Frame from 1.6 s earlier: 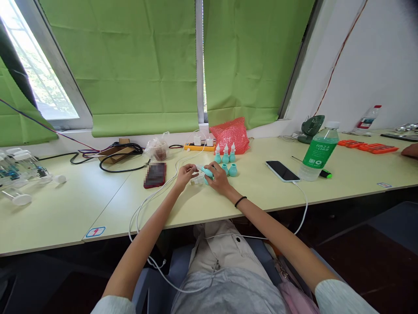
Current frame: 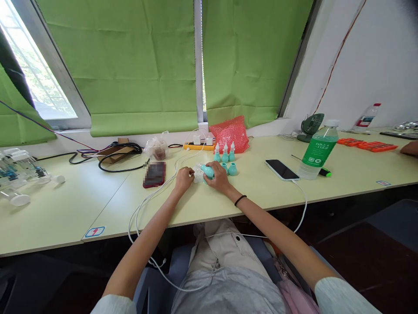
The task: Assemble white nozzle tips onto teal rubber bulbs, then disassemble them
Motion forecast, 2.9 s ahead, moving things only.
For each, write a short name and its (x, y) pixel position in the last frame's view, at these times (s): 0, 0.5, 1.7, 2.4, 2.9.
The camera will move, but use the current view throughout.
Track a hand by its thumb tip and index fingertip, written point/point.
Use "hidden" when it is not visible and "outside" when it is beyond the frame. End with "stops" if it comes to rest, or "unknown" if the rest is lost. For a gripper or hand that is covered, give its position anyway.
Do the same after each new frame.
teal rubber bulb: (208, 171) (208, 171) (202, 181) (209, 173) (228, 160)
left hand: (196, 170)/(195, 172) (197, 174)/(196, 175) (197, 168)/(195, 183) (189, 162)/(190, 174) (188, 164)/(191, 173)
right hand: (206, 174)/(205, 168) (207, 174)/(206, 168) (195, 184)/(197, 179) (203, 173)/(203, 169) (223, 157)/(226, 153)

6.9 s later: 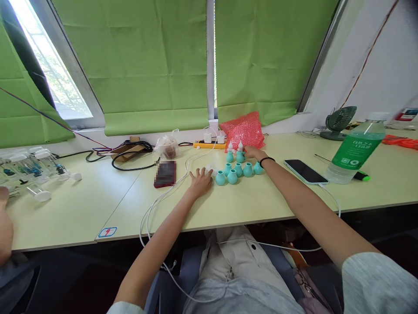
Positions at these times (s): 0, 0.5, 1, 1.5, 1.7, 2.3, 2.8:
teal rubber bulb with white nozzle: (246, 154) (245, 153) (245, 153) (247, 149) (253, 145) (227, 164) (216, 185)
left hand: (211, 179)/(213, 171) (211, 180)/(213, 170) (209, 178)/(212, 169) (210, 179)/(211, 168) (209, 176)/(210, 167) (195, 158)/(201, 152) (207, 159)/(210, 173)
right hand: (242, 155)/(243, 152) (242, 156)/(243, 153) (242, 154)/(243, 151) (248, 154)/(246, 150) (253, 148)/(251, 144) (231, 177)/(227, 170) (220, 195)/(217, 181)

